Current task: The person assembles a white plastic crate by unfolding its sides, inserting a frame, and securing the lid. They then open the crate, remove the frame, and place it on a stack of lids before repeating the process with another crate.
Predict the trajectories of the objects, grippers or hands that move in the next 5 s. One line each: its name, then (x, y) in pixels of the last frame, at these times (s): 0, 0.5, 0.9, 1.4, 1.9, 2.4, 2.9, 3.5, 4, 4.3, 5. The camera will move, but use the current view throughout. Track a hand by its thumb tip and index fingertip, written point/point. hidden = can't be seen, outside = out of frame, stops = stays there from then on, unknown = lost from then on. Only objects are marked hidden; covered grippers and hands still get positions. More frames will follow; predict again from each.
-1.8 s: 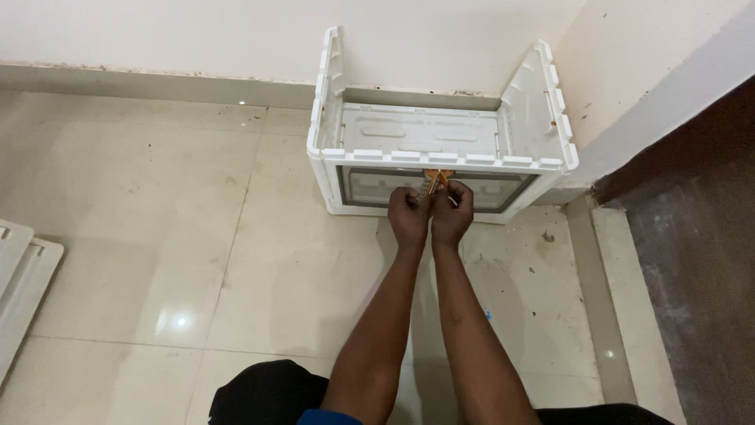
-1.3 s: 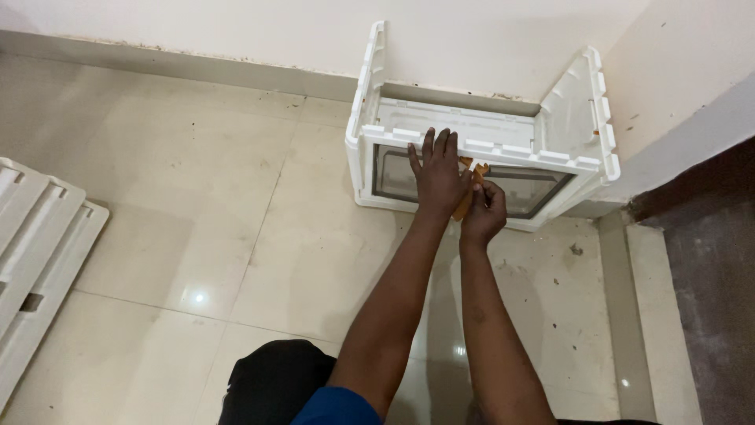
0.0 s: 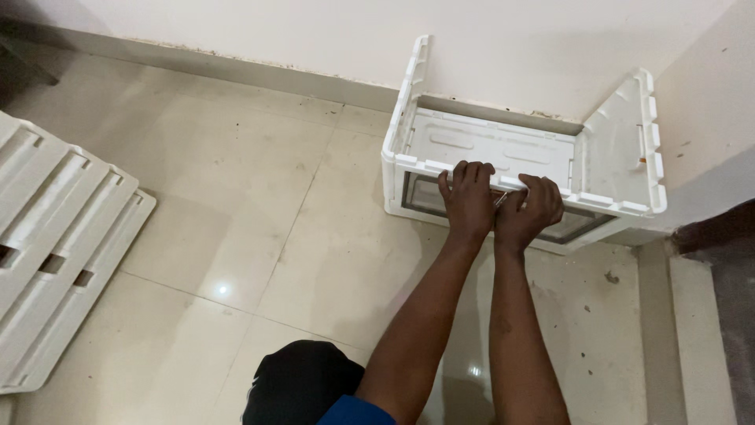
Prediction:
left hand: (497, 190)/(490, 172) (497, 196)/(495, 170) (434, 164)/(420, 142) (403, 166)/(399, 149) (401, 164)/(394, 146) (451, 163)/(445, 139) (505, 186)/(513, 171) (504, 181)/(515, 178) (502, 189)/(520, 174) stops
right hand: (521, 194)/(520, 179) (525, 197)/(525, 179) (508, 190)/(511, 175) (494, 186)/(498, 178) (495, 185)/(498, 179) (546, 190)/(558, 175) (635, 218)/(678, 214) (639, 224)/(684, 214) (671, 211)/(685, 208) (673, 213)/(684, 210) (673, 216)/(671, 206)

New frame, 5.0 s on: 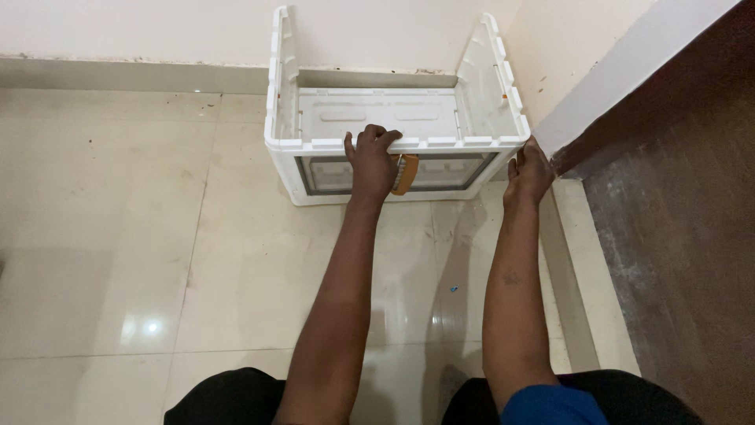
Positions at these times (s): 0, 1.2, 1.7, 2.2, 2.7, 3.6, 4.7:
left hand: (387, 156)/(399, 136) (337, 64)/(344, 60) (287, 18)/(309, 25) (306, 21)/(327, 29) (293, 29)/(304, 38) (334, 28)/(342, 42) (342, 25)/(359, 53)
right hand: (530, 143)/(527, 135) (406, 86)/(407, 70) (381, 27)/(370, 35) (381, 13)/(365, 24) (353, 9)/(332, 23) (358, 48)/(354, 61) (391, 142)/(381, 145)

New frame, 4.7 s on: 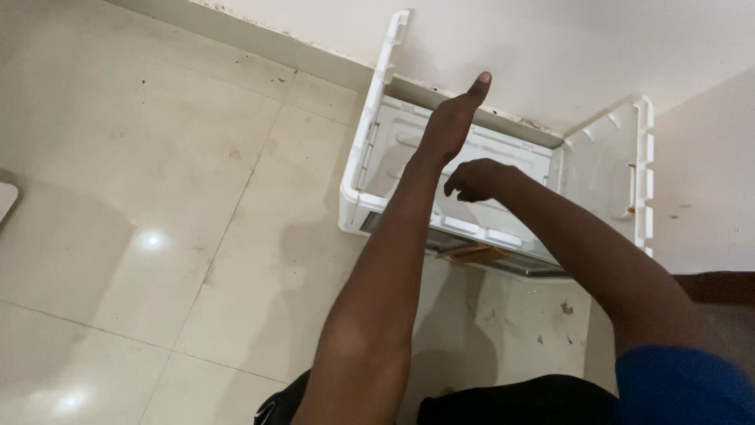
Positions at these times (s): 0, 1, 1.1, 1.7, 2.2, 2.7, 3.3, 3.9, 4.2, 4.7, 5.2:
white folding plastic crate with orange handle: (493, 177) (507, 181) (509, 180) (508, 185) (513, 191) (525, 183) (521, 184) (521, 188) (515, 191) (503, 183) (502, 185)
left hand: (486, 80)/(479, 104) (457, 59)/(453, 83) (451, 57)/(444, 71) (427, 58)/(424, 66) (399, 85)/(388, 67) (377, 123)/(372, 99) (367, 126)/(370, 102) (367, 131)/(369, 108) (381, 129)/(371, 105) (380, 133)/(371, 120) (378, 130)/(373, 104)
right hand: (467, 200)/(453, 196) (462, 216)/(444, 225) (462, 220)/(446, 224) (479, 202)/(474, 194) (506, 135)/(504, 127) (514, 118)/(514, 110) (497, 126)/(524, 72) (486, 121)/(523, 66) (492, 133)/(529, 81) (647, 175)/(673, 147) (637, 181)/(651, 160)

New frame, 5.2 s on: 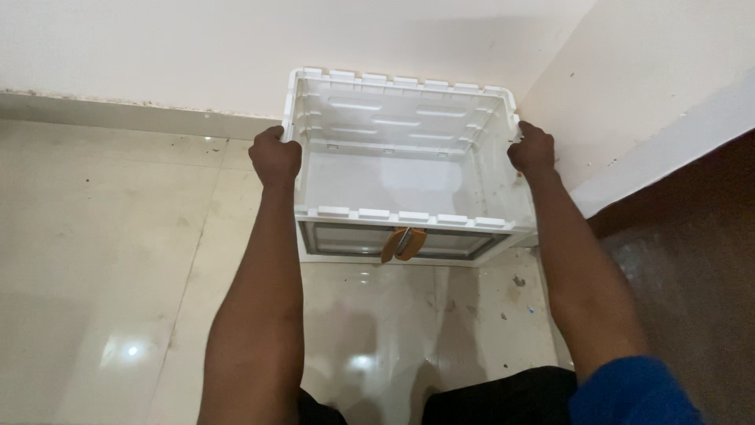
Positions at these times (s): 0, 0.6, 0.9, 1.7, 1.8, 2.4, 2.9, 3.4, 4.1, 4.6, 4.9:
white folding plastic crate with orange handle: (406, 170) (415, 172) (411, 170) (410, 172) (409, 171) (412, 167) (415, 166) (417, 170) (369, 221) stops
left hand: (287, 148)/(280, 130) (300, 165)/(290, 162) (296, 164)/(286, 148) (297, 161)/(287, 147) (298, 160)/(287, 146) (292, 165)/(285, 139) (288, 160)/(285, 137) (300, 138)/(285, 131) (152, 137)/(175, 126) outside outside
right hand: (516, 142)/(521, 123) (504, 139)/(520, 128) (351, 204)/(346, 189) (373, 159)/(376, 139) (422, 131)/(432, 109) (527, 154)/(527, 153) (528, 154)/(530, 151) (508, 136)/(531, 121) (240, 96)/(239, 95) (66, 181)/(68, 168) (23, 214)/(29, 199)

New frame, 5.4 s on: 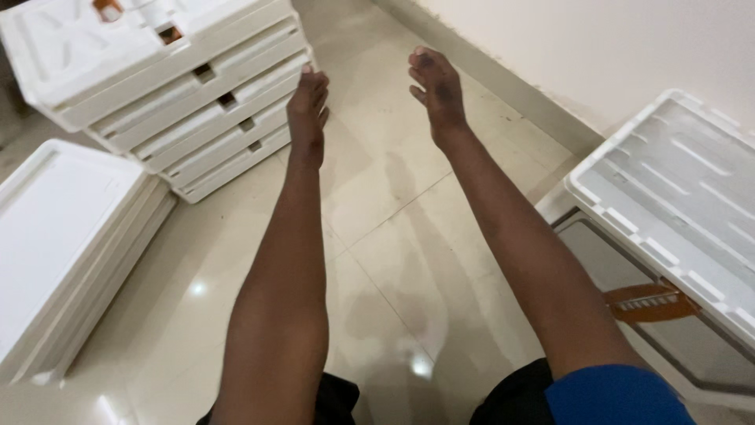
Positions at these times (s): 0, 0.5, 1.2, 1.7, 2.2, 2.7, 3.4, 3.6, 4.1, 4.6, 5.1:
white rectangular plastic frame: (47, 242) (47, 242) (47, 242) (47, 242) (47, 242) (47, 242) (12, 247) (11, 247) (7, 237) outside outside
left hand: (307, 74)/(326, 78) (329, 64)/(343, 67) (275, 80)/(283, 70) (160, 104)/(172, 98) (55, 173)/(79, 174) (34, 214)/(69, 219) (58, 225)/(88, 233) (60, 225)/(97, 234) (60, 252)/(94, 251) (43, 249)/(50, 247) (12, 241)/(18, 239)
right hand: (423, 58)/(416, 52) (440, 49)/(437, 50) (317, 32)/(315, 37) (228, 46)/(231, 55) (129, 94)/(142, 108) (105, 166)/(111, 166) (118, 221)/(108, 205) (119, 222)/(111, 208) (92, 202)/(91, 193) (88, 189)/(114, 176) (37, 178)/(51, 170)

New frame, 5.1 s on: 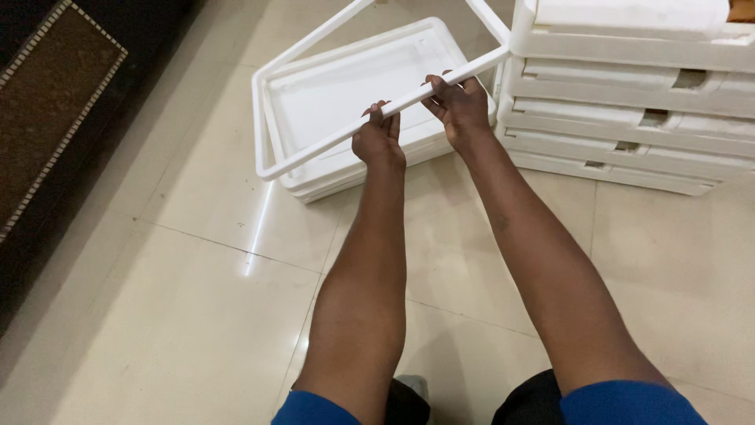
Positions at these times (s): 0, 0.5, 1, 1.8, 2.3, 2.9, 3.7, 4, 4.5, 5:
white rectangular plastic frame: (377, 68) (353, 77) (387, 19) outside outside hidden hidden hidden outside outside
left hand: (373, 108)/(375, 108) (347, 98)/(351, 98) (394, 45)/(395, 43) (704, 39)/(673, 15) outside outside outside outside outside outside
right hand: (436, 78)/(444, 75) (415, 66)/(419, 61) (493, 12)/(498, 5) outside outside unknown

